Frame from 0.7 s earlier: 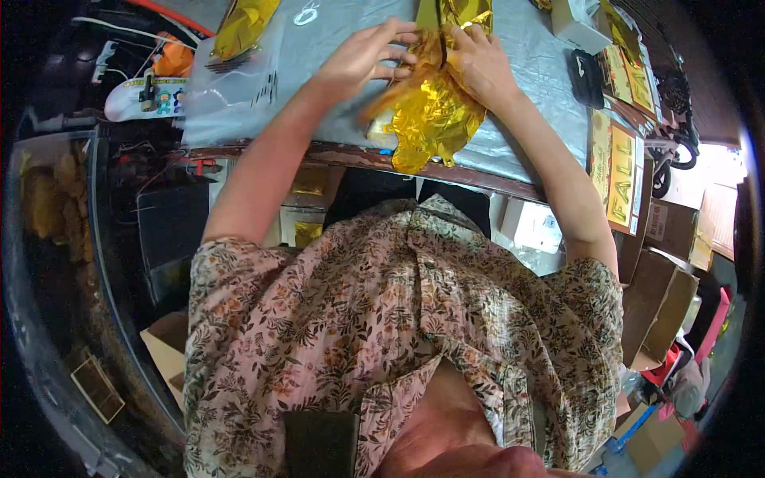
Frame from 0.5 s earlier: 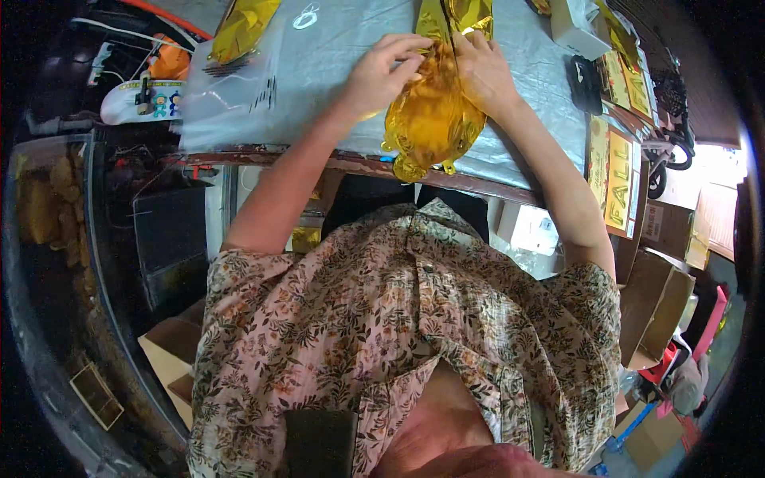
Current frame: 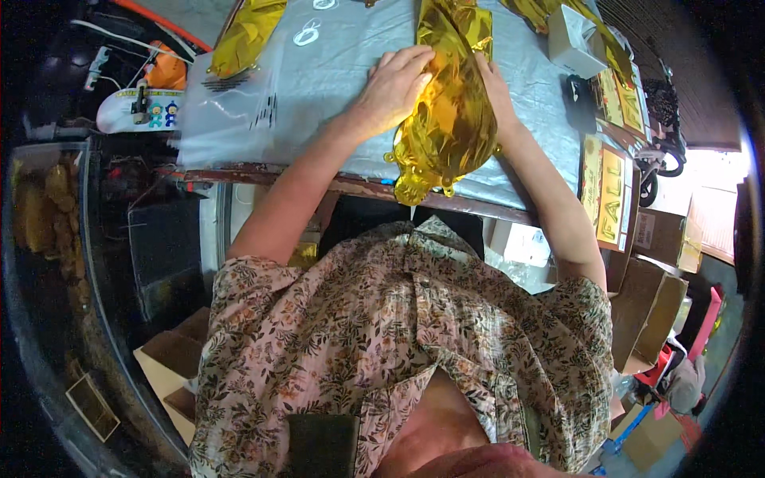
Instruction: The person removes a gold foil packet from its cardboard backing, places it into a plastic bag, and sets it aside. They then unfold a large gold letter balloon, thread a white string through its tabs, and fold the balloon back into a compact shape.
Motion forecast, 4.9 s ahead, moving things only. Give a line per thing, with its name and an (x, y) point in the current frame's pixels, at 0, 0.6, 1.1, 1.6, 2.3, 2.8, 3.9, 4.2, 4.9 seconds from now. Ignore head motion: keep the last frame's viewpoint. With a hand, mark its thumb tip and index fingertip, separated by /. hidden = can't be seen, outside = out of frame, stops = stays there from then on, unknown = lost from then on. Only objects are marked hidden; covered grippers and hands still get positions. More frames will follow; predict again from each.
gold foil letter balloon: (445, 112) (449, 108) (438, 106) (426, 109) (446, 109) (441, 110) (446, 103) (442, 105) (442, 108)
left hand: (426, 78)/(431, 53) (424, 71)/(430, 42) (399, 39)/(402, 19) (415, 37)/(425, 20) (416, 32)/(422, 17) (406, 15)/(408, 8) (429, 24)/(434, 11) (434, 34)/(438, 20) (438, 43)/(438, 13)
right hand: (448, 92)/(446, 69) (451, 96)/(444, 68) (462, 61)/(454, 29) (440, 73)/(434, 44) (467, 51)/(460, 32) (437, 56)/(430, 34) (469, 26)/(468, 12) (451, 42)/(452, 24) (452, 52)/(451, 33)

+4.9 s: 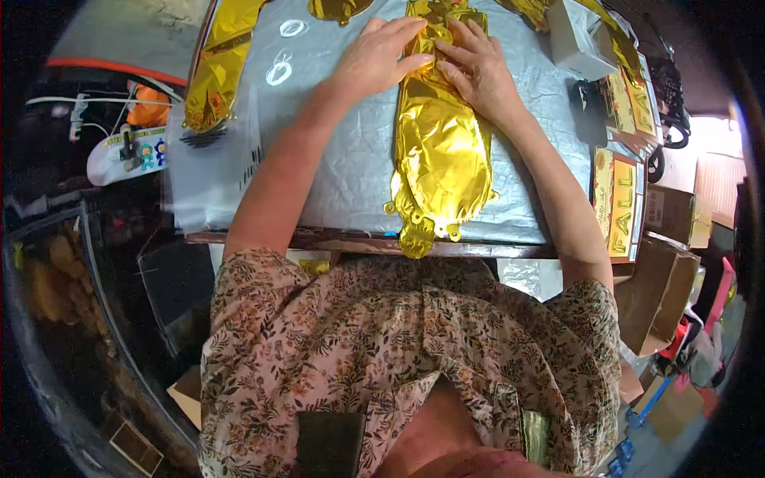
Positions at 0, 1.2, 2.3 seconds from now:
left hand: (426, 58)/(422, 22) (424, 85)/(415, 35) (428, 75)/(431, 38)
right hand: (443, 66)/(440, 43) (444, 67)/(443, 43) (500, 46)/(495, 28)

